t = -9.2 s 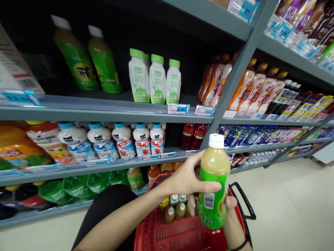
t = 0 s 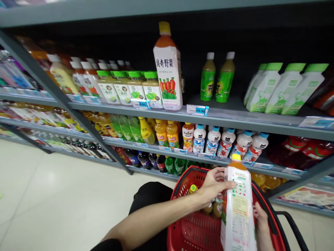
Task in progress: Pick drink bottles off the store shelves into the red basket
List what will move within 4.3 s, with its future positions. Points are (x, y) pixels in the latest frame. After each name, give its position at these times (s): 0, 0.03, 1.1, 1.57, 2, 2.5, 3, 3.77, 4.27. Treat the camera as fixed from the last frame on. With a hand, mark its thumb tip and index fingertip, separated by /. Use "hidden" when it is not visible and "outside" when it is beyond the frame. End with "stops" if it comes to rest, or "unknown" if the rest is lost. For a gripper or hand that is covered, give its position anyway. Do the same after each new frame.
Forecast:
large carrot juice bottle with yellow cap: (238, 208) (237, 206) (222, 188) (222, 201) (222, 215) (222, 216) (220, 212) (214, 202) (215, 225)
left hand: (238, 185)/(228, 171) (237, 184)/(227, 170) (216, 169)/(221, 169) (232, 196)/(222, 167) (227, 196)/(223, 172) (227, 193)/(224, 173) (222, 172)/(218, 166) (221, 204)/(226, 177) (220, 238)/(225, 212)
right hand: (251, 199)/(224, 192) (251, 199)/(224, 192) (220, 218)/(226, 193) (224, 238)/(217, 203) (227, 245)/(209, 218) (227, 246)/(210, 220) (230, 215)/(204, 214) (217, 232)/(212, 202) (258, 213)/(259, 211)

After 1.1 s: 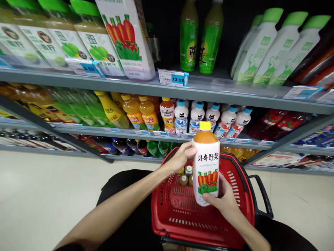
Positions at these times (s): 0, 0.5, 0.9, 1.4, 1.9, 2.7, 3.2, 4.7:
large carrot juice bottle with yellow cap: (206, 165) (205, 176) (205, 189) (205, 189) (203, 186) (198, 179) (199, 195) hidden
left hand: (198, 150)/(204, 148) (215, 174)/(205, 147) (209, 175)/(206, 151) (209, 173)/(206, 152) (204, 152)/(201, 146) (204, 182)/(209, 156) (203, 206)/(208, 185) (180, 149)/(185, 147)
right hand: (202, 194)/(209, 170) (206, 210)/(200, 180) (208, 217)/(193, 195) (208, 217)/(193, 196) (212, 191)/(187, 193) (200, 205)/(196, 179) (236, 181)/(237, 179) (210, 164)/(210, 169)

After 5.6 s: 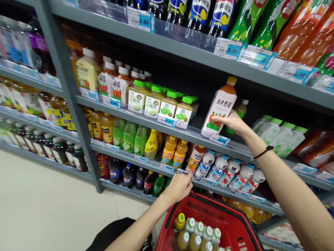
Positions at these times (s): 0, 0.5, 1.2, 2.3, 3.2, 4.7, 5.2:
large carrot juice bottle with yellow cap: (220, 109) (228, 113) (222, 113) (220, 112) stops
small square juice bottle with green cap: (184, 113) (184, 113) (184, 113) (186, 114) (230, 185) (232, 201) (242, 237)
left hand: (188, 182)/(192, 182) (190, 188)/(193, 188) (190, 192)/(192, 191) (186, 189)/(188, 190) (227, 200)/(226, 194) (223, 197)/(219, 186) (236, 248)/(227, 219)
right hand: (212, 118)/(213, 112) (218, 120)/(221, 114) (212, 128)/(214, 121) (179, 116)/(191, 113) (246, 190)/(235, 166) (235, 214)/(238, 190) outside/(244, 229)

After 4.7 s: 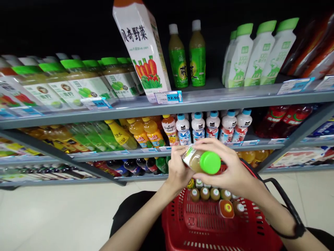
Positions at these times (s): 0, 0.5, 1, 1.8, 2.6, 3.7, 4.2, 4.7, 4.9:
small square juice bottle with green cap: (200, 160) (214, 190) (188, 165) (193, 175) (192, 174) (193, 173) (194, 161) (196, 160) (202, 165)
left hand: (196, 158)/(188, 150) (217, 198)/(208, 175) unknown
right hand: (195, 175)/(191, 149) (211, 210)/(193, 192) (192, 178)/(187, 159) (199, 188)/(185, 167) (199, 185)/(183, 165) (199, 185)/(182, 165) (204, 157)/(199, 136) (202, 151)/(198, 141) (203, 161)/(203, 155)

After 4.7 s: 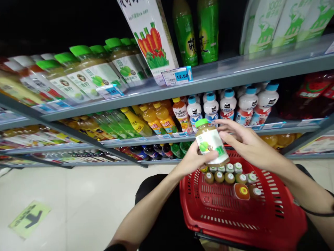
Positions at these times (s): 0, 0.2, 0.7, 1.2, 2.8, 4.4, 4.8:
small square juice bottle with green cap: (210, 143) (216, 149) (217, 157) (224, 188) hidden (229, 186) hidden
small square juice bottle with green cap: (95, 71) (95, 71) (95, 71) hidden (95, 73) (232, 156) (237, 169)
left hand: (218, 151)/(214, 142) (228, 167)/(215, 144) (220, 174)/(216, 152) (199, 166)/(194, 161) (92, 66)/(66, 53) (234, 181)/(216, 131) (224, 167)/(231, 146)
right hand: (217, 134)/(211, 124) (218, 144)/(217, 139) (219, 155)/(218, 150) (224, 193)/(222, 186) unknown

